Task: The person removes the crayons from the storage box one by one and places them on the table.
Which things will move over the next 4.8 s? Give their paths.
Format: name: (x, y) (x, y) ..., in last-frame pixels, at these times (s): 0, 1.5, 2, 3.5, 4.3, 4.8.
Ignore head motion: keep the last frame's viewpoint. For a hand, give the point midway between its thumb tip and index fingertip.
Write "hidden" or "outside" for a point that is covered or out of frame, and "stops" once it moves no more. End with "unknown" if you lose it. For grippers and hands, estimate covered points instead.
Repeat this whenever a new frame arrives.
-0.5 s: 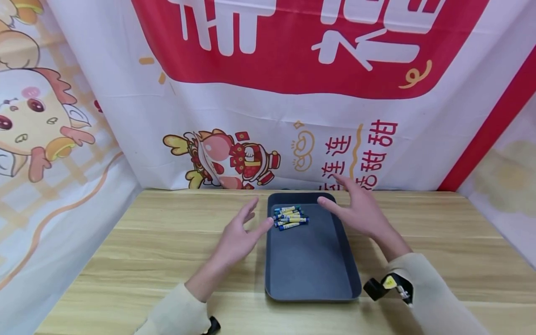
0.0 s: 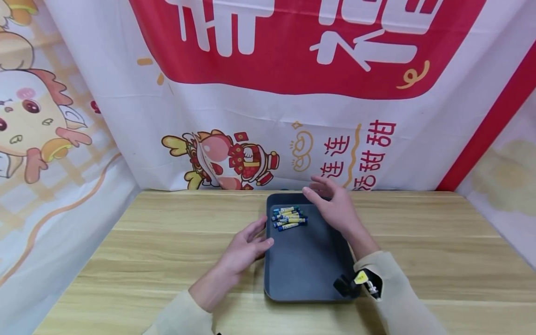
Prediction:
blue crayon with yellow wrapper: (290, 216) (290, 216) (290, 217) (299, 212) (312, 200) (337, 196)
right hand: (303, 182) (290, 213) (288, 219) (293, 208) (309, 197) (333, 193)

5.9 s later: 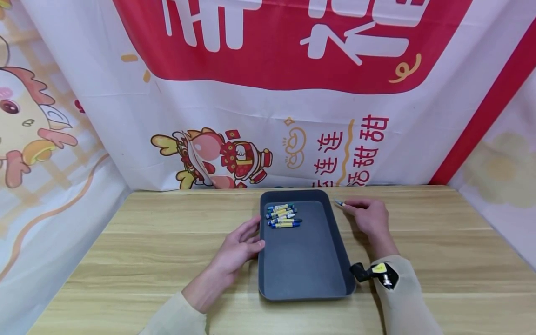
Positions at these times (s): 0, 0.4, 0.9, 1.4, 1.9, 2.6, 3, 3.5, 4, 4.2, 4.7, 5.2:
right hand: (341, 203) (344, 201) (346, 204) (344, 206) (344, 207) (344, 201) (337, 192) (325, 191) (302, 194) (292, 197) (284, 207) (282, 216)

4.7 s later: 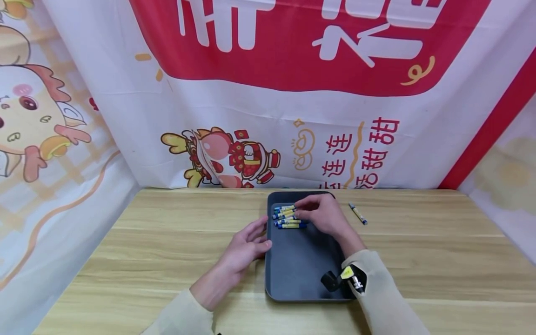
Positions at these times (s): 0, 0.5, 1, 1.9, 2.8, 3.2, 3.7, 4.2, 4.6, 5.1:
blue crayon with yellow wrapper: (291, 221) (291, 221) (291, 222) (291, 222) (297, 212) (305, 204) (328, 199) (344, 196) (353, 195) (362, 203)
right hand: (291, 208) (289, 217) (287, 221) (286, 221) (291, 210) (299, 201) (320, 194) (336, 192) (346, 193) (355, 199)

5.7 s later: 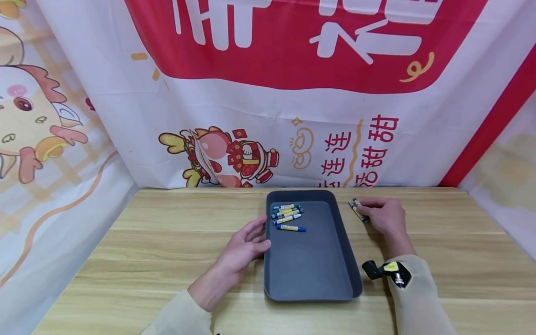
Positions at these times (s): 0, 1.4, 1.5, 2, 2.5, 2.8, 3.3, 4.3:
right hand: (355, 203) (356, 201) (356, 199) (350, 190) (335, 186) (326, 185) (311, 187) (290, 202)

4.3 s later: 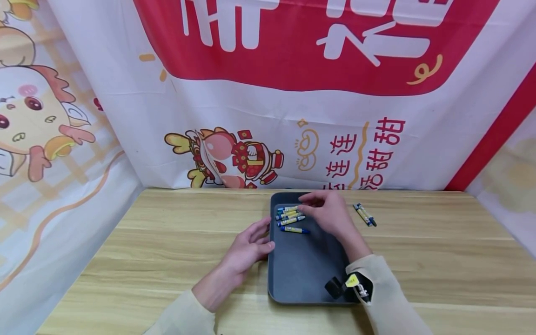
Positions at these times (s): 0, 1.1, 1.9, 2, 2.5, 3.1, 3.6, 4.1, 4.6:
dark blue crayon with yellow wrapper: (295, 230) (292, 229) (293, 230) (293, 230) (293, 227) (296, 222) (298, 215) (317, 201) (338, 195)
right hand: (295, 203) (289, 222) (288, 228) (288, 228) (289, 225) (292, 220) (293, 212) (313, 200) (333, 193)

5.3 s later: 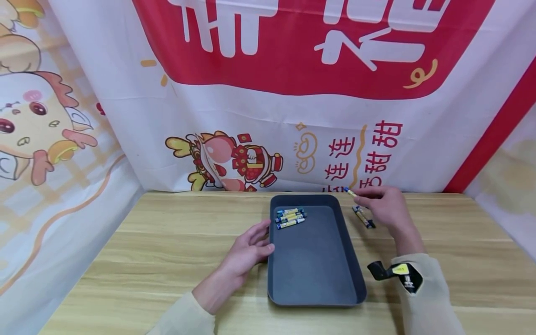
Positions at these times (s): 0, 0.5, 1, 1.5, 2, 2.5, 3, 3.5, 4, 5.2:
dark blue crayon with yellow wrapper: (354, 195) (364, 197) (367, 204) (369, 211) (369, 214) stops
right hand: (350, 194) (358, 195) (362, 202) (364, 208) (365, 211) (364, 211) (364, 210) (359, 201) (341, 196) (301, 198)

